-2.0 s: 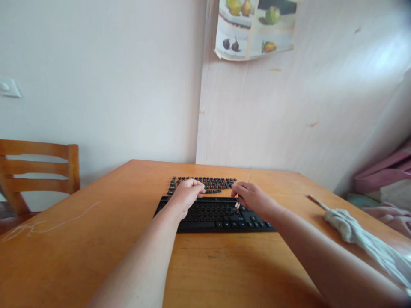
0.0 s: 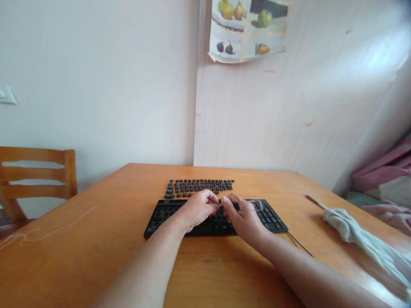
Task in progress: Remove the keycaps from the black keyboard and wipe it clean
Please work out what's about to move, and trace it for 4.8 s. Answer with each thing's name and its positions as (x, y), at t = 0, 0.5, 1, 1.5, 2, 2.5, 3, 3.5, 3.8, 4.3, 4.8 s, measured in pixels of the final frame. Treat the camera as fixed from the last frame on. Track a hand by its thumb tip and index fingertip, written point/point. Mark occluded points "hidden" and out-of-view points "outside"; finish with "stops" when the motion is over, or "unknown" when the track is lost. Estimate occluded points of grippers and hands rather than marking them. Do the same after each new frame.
keycap puller with metal tip: (235, 204) (225, 207) (232, 185) (224, 186) (226, 187) (220, 190) (222, 188) (223, 190) (223, 188) (221, 187) (239, 190)
small black keycap: (219, 203) (217, 207) (226, 190) (224, 193) stops
left hand: (221, 208)/(218, 204) (218, 207)/(216, 200) (204, 192)/(203, 191) (202, 191)/(201, 190) (202, 191)/(202, 191) (203, 191)/(203, 192) stops
right hand: (224, 200)/(223, 209) (222, 210)/(217, 204) (230, 192)/(229, 192) (226, 194)/(225, 193) (225, 193)/(223, 192) (223, 194)/(218, 193) (226, 193)/(223, 193) (227, 194)/(224, 195) (224, 192)/(224, 193) (223, 193)/(224, 192) (235, 177)/(234, 191)

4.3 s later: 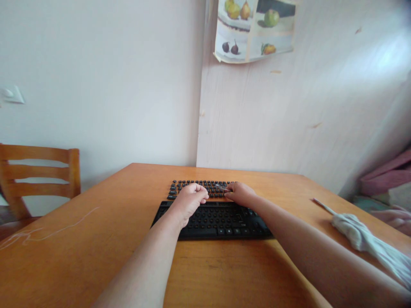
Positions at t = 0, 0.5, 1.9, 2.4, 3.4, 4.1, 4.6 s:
keycap puller with metal tip: (225, 188) (244, 192) (247, 209) (249, 204) (244, 214) (248, 202) (248, 207)
long black keycap: hidden hidden hidden hidden (238, 221) (236, 208) (232, 204)
left hand: (208, 194)/(207, 194) (208, 194)/(209, 196) (221, 209)/(221, 209) (228, 210)/(227, 210) (241, 232)/(241, 227) (231, 214)/(232, 209) (225, 208)/(225, 205)
right hand: (227, 195)/(227, 194) (241, 179)/(239, 193) (241, 209)/(243, 212) (241, 202)/(244, 207) (241, 220)/(244, 224) (241, 210)/(241, 215) (241, 209)/(240, 210)

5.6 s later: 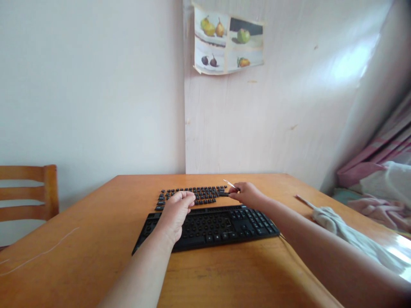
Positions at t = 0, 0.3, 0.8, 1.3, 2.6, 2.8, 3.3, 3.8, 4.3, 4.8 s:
keycap puller with metal tip: (234, 187) (231, 190) (230, 194) (230, 195) (254, 191) (252, 196) (249, 200) (252, 199) (248, 196) (244, 201)
left hand: (195, 197)/(194, 198) (191, 195)/(190, 196) (191, 195)/(190, 197) (191, 195)/(191, 198) (134, 186)/(134, 187) (143, 190)/(143, 194) (154, 206)/(157, 214) (147, 214)/(153, 216) (139, 259)/(148, 250) (142, 266)/(150, 254)
right hand: (231, 196)/(231, 196) (230, 199)/(230, 198) (229, 200)/(227, 199) (228, 201)/(227, 199) (251, 193)/(252, 201) (250, 195)/(251, 203) (246, 200)/(247, 207) (246, 199)/(247, 205) (242, 196)/(245, 206) (237, 200)/(242, 211)

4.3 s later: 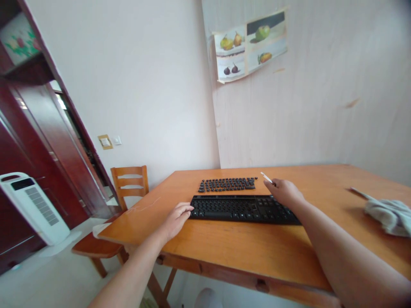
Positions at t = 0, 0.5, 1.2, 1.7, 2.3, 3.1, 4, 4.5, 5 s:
keycap puller with metal tip: (272, 182) (267, 186) (265, 187) (266, 189) (264, 190) (263, 190) (261, 190) (258, 190) (261, 193)
medium black keycap: (191, 215) (189, 214) (188, 213) (182, 206) (180, 205) (183, 207) (181, 196) (192, 189) (198, 191)
left hand: (190, 212)/(195, 210) (192, 216)/(196, 212) (189, 214)/(192, 212) (184, 206)/(184, 204) (180, 208)/(181, 203) (184, 212)/(182, 205) (181, 199)/(181, 198) (194, 193)/(193, 189) (201, 194)/(201, 191)
right hand: (265, 182)/(271, 192) (259, 185)/(267, 195) (259, 188)/(265, 197) (258, 188)/(265, 197) (256, 190)/(263, 197) (255, 191)/(262, 198) (254, 191)/(261, 198) (251, 190)/(257, 197) (255, 192)/(260, 198)

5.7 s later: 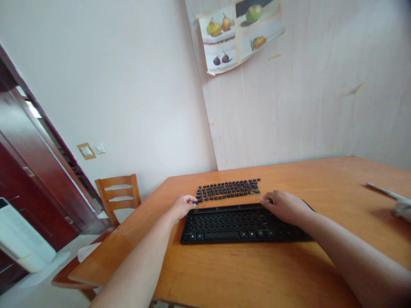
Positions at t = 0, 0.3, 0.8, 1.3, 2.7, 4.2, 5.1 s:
keycap puller with metal tip: (268, 200) (269, 200) (269, 200) (269, 200) (272, 185) (192, 213) (195, 223)
left hand: (197, 207)/(198, 202) (197, 208)/(198, 204) (198, 208)/(197, 204) (196, 208)/(196, 203) (193, 196)/(194, 201) (199, 202)/(199, 214) (201, 202)/(200, 214)
right hand: (262, 200)/(266, 206) (262, 200)/(270, 209) (261, 200)/(268, 208) (261, 200)/(267, 208) (268, 186)/(267, 193) (182, 223)/(187, 227) (187, 236)/(187, 240)

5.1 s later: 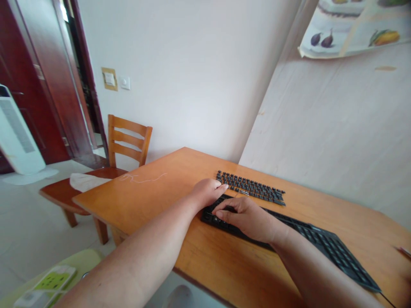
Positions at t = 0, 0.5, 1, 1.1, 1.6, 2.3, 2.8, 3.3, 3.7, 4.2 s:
right hand: (219, 215)/(214, 219) (218, 214)/(213, 220) (217, 212)/(213, 218) (216, 213)/(212, 219) (216, 215)/(213, 221) (216, 207)/(223, 216) (217, 208)/(221, 218) (215, 215)/(215, 221) (216, 213)/(219, 221) (214, 207)/(218, 218)

